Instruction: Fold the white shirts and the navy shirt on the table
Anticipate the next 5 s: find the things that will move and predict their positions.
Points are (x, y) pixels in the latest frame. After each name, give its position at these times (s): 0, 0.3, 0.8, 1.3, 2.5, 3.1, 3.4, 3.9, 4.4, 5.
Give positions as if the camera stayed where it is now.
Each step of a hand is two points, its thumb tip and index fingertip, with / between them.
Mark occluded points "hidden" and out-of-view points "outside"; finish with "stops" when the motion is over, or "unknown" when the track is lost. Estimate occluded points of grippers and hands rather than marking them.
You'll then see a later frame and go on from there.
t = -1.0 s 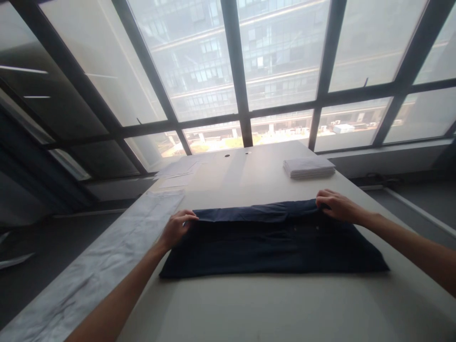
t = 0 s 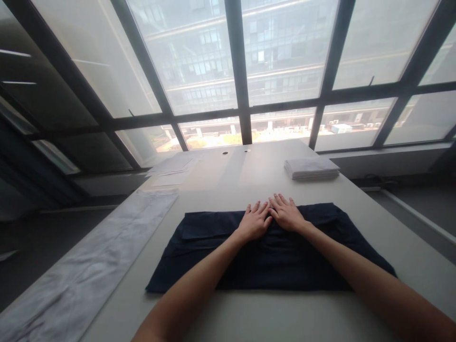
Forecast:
left hand: (272, 218)/(272, 205) (272, 217)/(272, 204) (268, 217)/(267, 203) (209, 220)/(208, 210) (256, 243)/(258, 226) (206, 217)/(207, 209) (229, 221)/(230, 208) (246, 239)/(250, 224) unknown
right hand: (269, 210)/(268, 198) (292, 204)/(295, 194) (299, 204)/(301, 195) stops

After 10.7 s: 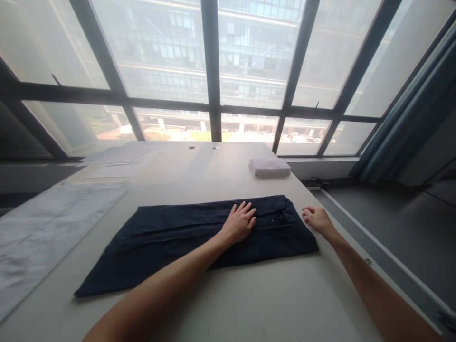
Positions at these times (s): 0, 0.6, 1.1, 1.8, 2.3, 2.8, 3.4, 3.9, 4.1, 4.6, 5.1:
navy shirt: (214, 236) (217, 237) (214, 237) (202, 239) (197, 239) stops
left hand: (255, 219)/(257, 211) (256, 220)/(254, 211) (246, 198)/(250, 196) (240, 208)/(242, 206) (231, 205)/(229, 190) (241, 217)/(242, 205) (234, 251)/(253, 249) (234, 213)/(244, 207) (239, 211)/(242, 201) stops
right hand: (303, 212)/(301, 212) (295, 214)/(291, 215) (280, 202)/(276, 197) (258, 195)/(253, 191) (245, 209)/(243, 199) (244, 220)/(242, 207) (245, 219)/(243, 209) (239, 229)/(235, 214) (234, 242)/(231, 221) (245, 209)/(243, 197) (247, 208)/(250, 199)

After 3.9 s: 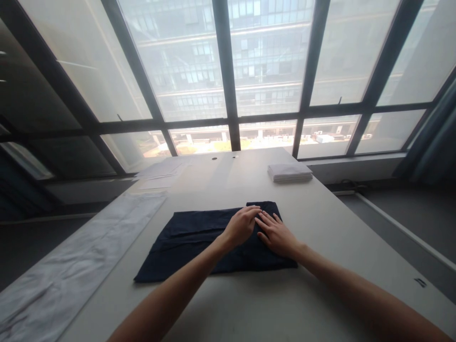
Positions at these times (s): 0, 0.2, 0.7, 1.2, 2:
right hand: (259, 233)/(255, 218) (254, 245)/(251, 225) (263, 213)/(262, 202) (266, 212)/(270, 203) (255, 236)/(259, 217)

